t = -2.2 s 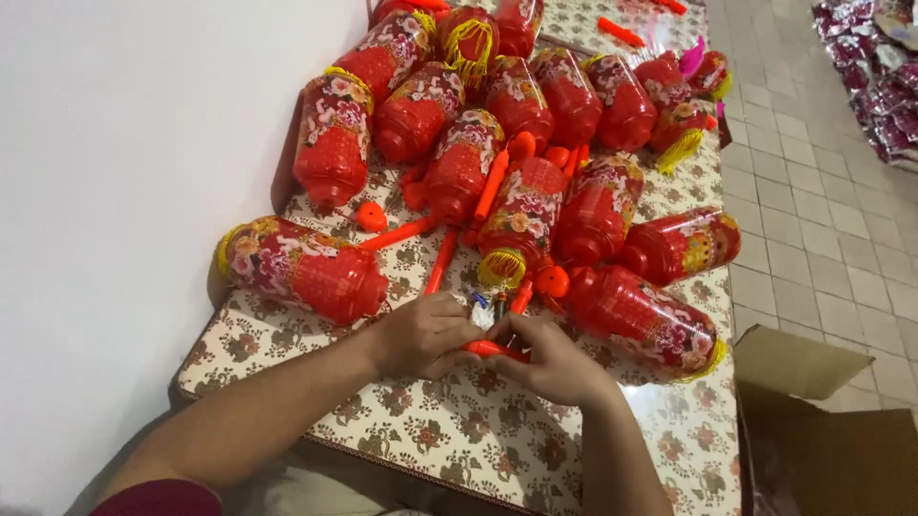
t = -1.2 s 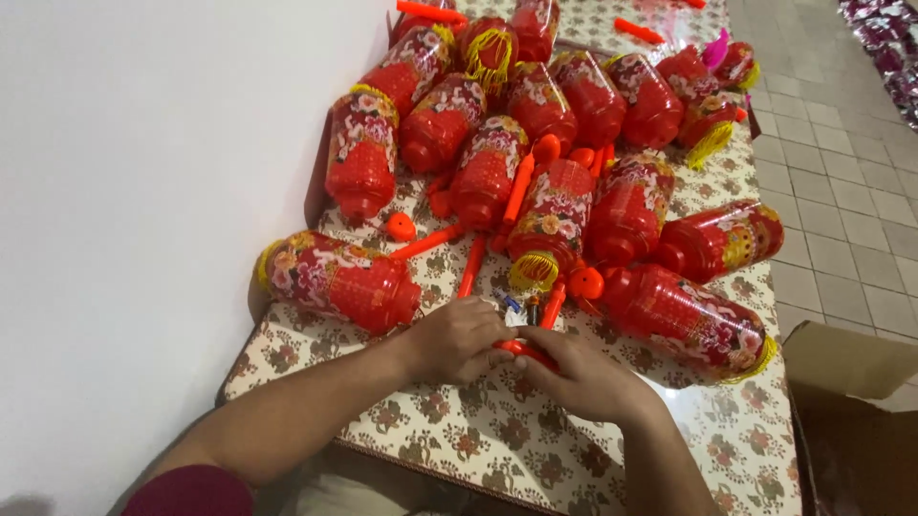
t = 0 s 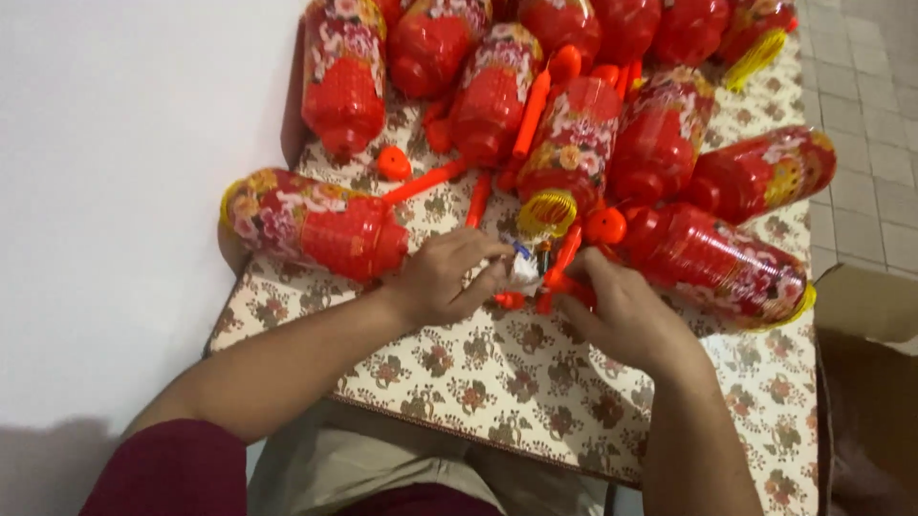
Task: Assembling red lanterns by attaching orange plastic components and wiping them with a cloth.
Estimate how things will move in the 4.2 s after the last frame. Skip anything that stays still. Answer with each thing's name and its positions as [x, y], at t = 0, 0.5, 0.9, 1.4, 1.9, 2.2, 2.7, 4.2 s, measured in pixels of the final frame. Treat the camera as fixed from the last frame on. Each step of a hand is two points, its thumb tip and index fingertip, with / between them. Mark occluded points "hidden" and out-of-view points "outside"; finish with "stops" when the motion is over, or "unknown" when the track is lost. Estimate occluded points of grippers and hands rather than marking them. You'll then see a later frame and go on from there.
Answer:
orange plastic handle tube: [571, 288] [582, 280] [561, 273] [532, 268] [538, 267] [535, 266] [584, 241] [553, 251]
blue and white battery: [521, 251] [512, 251] [505, 250] [495, 250] [506, 260] [500, 259] hidden hidden
left hand: [500, 268]/[511, 258] [497, 256]/[530, 254] [474, 246]/[525, 232] [498, 257]/[501, 222] [507, 267]/[496, 252] [502, 266]/[504, 246] [508, 262]/[529, 229] [507, 258]/[508, 246]
right hand: [561, 319]/[566, 292] [564, 294]/[575, 271] [550, 291]/[560, 265] [531, 282]/[527, 259] [529, 281]/[526, 255] [530, 283]/[530, 256] [577, 258]/[567, 237] [553, 265]/[543, 249]

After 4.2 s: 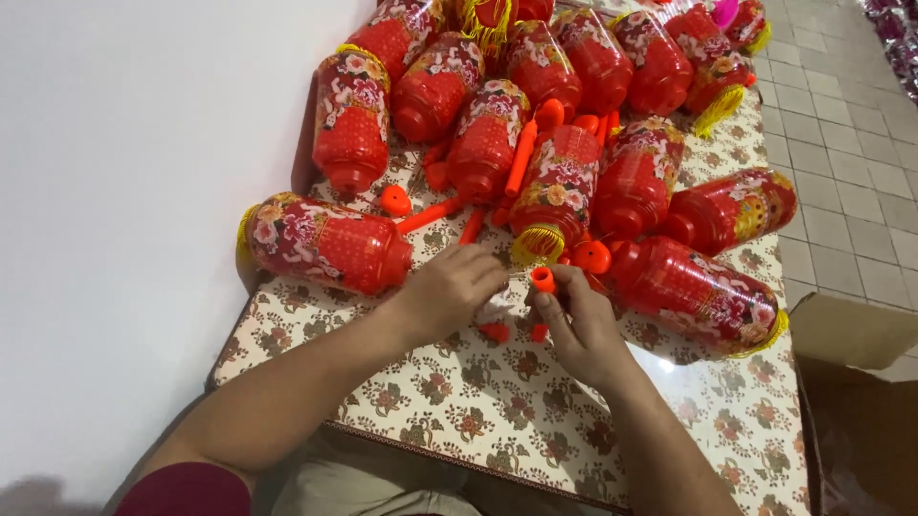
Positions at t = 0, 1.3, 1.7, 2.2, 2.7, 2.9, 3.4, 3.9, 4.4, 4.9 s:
orange plastic handle tube: [545, 281] [514, 303] [517, 304] [546, 298] [558, 287] [552, 299] [547, 303] [532, 301] [535, 308] [542, 317]
orange pointed handle cap: [495, 331] [495, 331] [495, 331] [502, 332] [510, 316] [504, 281] [508, 290] [503, 292] [504, 298] [505, 304]
black and gold battery: hidden [490, 280] [500, 288] [533, 289] [546, 279] [529, 286] hidden hidden hidden hidden
left hand: [503, 289]/[503, 278] [485, 281]/[474, 247] [502, 296]/[495, 247] [494, 342]/[504, 328] [505, 328]/[503, 314] [495, 290]/[509, 267] [503, 299]/[509, 283] [503, 302]/[503, 284] [505, 309]/[507, 290] [511, 319]/[512, 298]
right hand: [545, 294]/[535, 279] [509, 316]/[508, 298] [508, 318]/[508, 297] [542, 313]/[538, 291] [552, 300]/[549, 280] [539, 310]/[543, 284] [533, 313]/[531, 287] [528, 304]/[529, 287] [524, 311]/[529, 293] [527, 330]/[534, 305]

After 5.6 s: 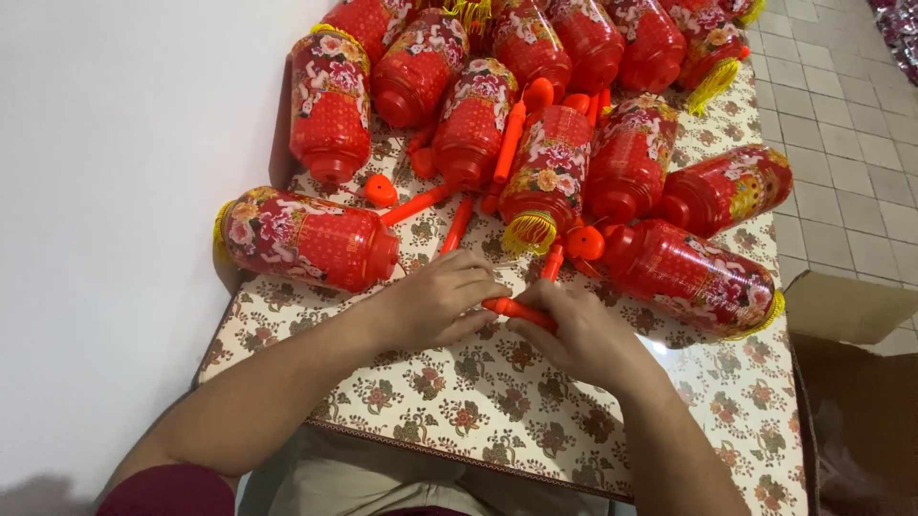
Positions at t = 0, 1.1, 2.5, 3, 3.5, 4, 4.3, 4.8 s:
orange plastic handle tube: [532, 315] [521, 319] [527, 321] [521, 320] [518, 323] [518, 292] [508, 274] [456, 302]
orange pointed handle cap: [496, 304] [489, 317] [491, 318] [492, 318] [498, 324] [486, 275] [478, 245] [437, 247]
left hand: [498, 317]/[506, 297] [492, 328]/[490, 314] [495, 330]/[491, 316] [495, 330]/[494, 316] [502, 333]/[499, 319] [490, 294]/[496, 261] [485, 288]/[460, 330] [418, 236]/[459, 249]
right hand: [510, 328]/[515, 310] [516, 330]/[514, 323] [513, 337]/[510, 321] [515, 328]/[516, 331] [520, 325]/[522, 340] [533, 308]/[519, 298] [525, 297]/[506, 281] [512, 293]/[485, 275]

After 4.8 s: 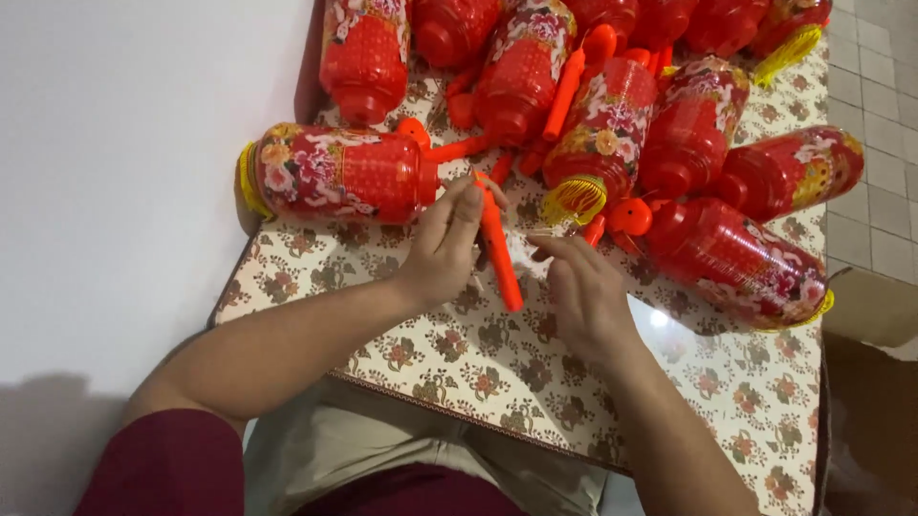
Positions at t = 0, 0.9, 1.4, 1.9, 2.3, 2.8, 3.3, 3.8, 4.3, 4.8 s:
orange plastic handle tube: [501, 262] [531, 296] [513, 308] [513, 307] [513, 301] [516, 302] [518, 293] [519, 273] [518, 269] [524, 283]
orange pointed handle cap: [485, 201] [538, 228] [531, 238] [528, 237] [525, 235] [527, 236] [521, 231] [518, 225] [510, 218] [511, 222]
small white cloth: [531, 262] [540, 262] [526, 270] [522, 278] [513, 288] [525, 278] [521, 285] [521, 307] [525, 305] [533, 275]
round orange plastic lid: [490, 199] [501, 193] [501, 201] [498, 203] [494, 197] [495, 198] [495, 186] [492, 186] [488, 179] [491, 185]
left hand: [469, 186]/[508, 205] [527, 206]/[557, 235] [526, 215]/[543, 256] [528, 205]/[543, 258] [523, 207]/[536, 250] [518, 209]/[536, 248] [520, 210]/[537, 231] [515, 199]/[528, 226] [502, 187]/[521, 211] [498, 198]/[527, 216]
right hand: [558, 258]/[528, 237] [539, 271]/[542, 264] [527, 277]/[523, 271] [520, 294]/[521, 284] [515, 293]/[515, 290] [526, 282]/[528, 272] [526, 285]/[525, 285] [510, 328]/[513, 329] [516, 327]/[515, 325] [536, 284]/[534, 258]

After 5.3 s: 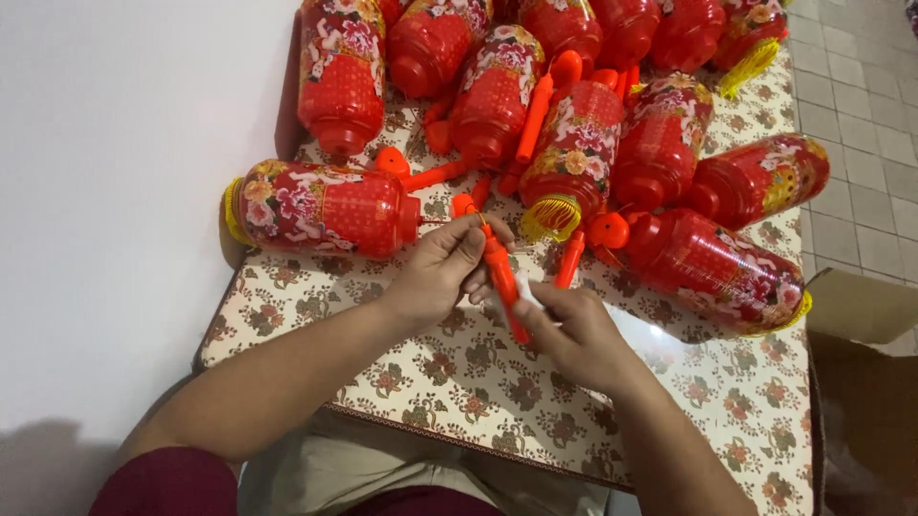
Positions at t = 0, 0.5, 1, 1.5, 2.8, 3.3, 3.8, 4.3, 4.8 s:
orange plastic handle tube: [511, 300] [515, 311] [523, 320] [520, 312] [517, 292] [504, 317] stops
orange pointed handle cap: [492, 245] [503, 254] [505, 261] [497, 255] [501, 237] [497, 253] [504, 257] stops
small white cloth: [524, 291] [510, 288] [514, 294] [516, 294] [517, 298] [555, 282] [502, 287] [496, 299] [493, 306]
round orange plastic lid: [463, 206] [465, 219] stops
left hand: [480, 229]/[510, 236] [492, 247]/[520, 248] [503, 266]/[520, 254] [493, 250]/[512, 234] [490, 222]/[515, 215] [493, 242]/[511, 244] [500, 251]/[514, 252] [502, 250]/[515, 266] [501, 253]/[518, 256]
right hand: [521, 310]/[506, 311] [517, 287]/[505, 272] [521, 281]/[506, 286] [519, 291]/[498, 304] [514, 297]/[498, 331] [551, 277]/[546, 256] [518, 290]/[511, 285] [511, 300]/[502, 299] [506, 305]/[495, 311]

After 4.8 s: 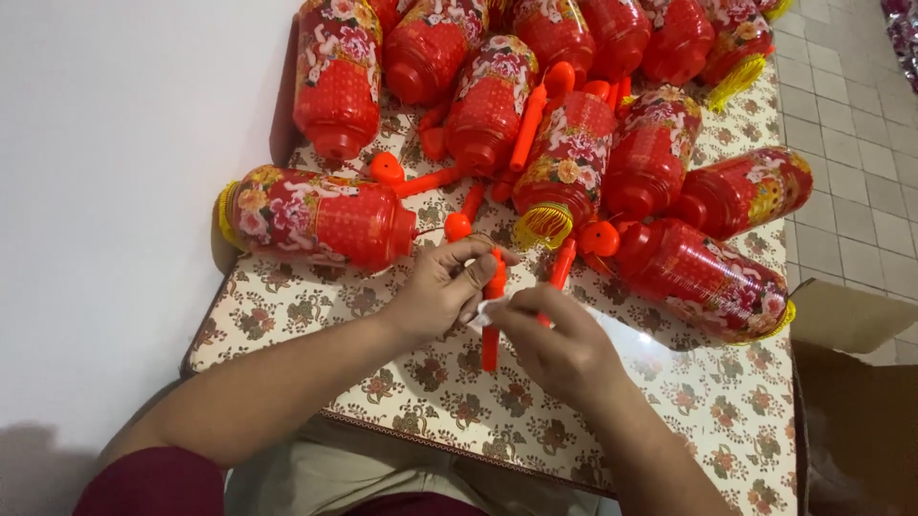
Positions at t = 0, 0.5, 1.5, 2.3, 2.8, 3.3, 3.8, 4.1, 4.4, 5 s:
orange plastic handle tube: [491, 328] [492, 327] [493, 295] [495, 306] [501, 306] [504, 317] [499, 318] [501, 319] [489, 313] [491, 325]
orange pointed handle cap: [496, 267] [495, 269] [478, 246] [477, 246] [487, 250] [495, 262] [499, 263] [494, 262] [491, 254] [492, 261]
small white cloth: [485, 314] [485, 306] [500, 330] [508, 296] [515, 284] [512, 292] [505, 286] [503, 294] [496, 306] [496, 307]
red floral lantern with yellow tassel: [318, 218] [320, 206] [317, 208] [311, 227] [312, 215] [310, 227] [308, 235] [313, 224] [315, 217] [318, 217]
left hand: [493, 261]/[510, 264] [498, 265]/[508, 269] [469, 231]/[492, 232] [464, 227]/[495, 228] [481, 250]/[498, 239] [494, 262]/[515, 259] [496, 262]/[516, 256] [500, 266]/[508, 258] [490, 254]/[507, 244] [485, 256]/[505, 248]
right hand: [498, 313]/[487, 318] [490, 313]/[486, 315] [491, 347]/[491, 349] [510, 308]/[507, 293] [521, 284]/[508, 271] [532, 286]/[513, 284] [518, 289]/[500, 293] [517, 295]/[502, 296] [512, 308]/[495, 312] [510, 307]/[498, 308]

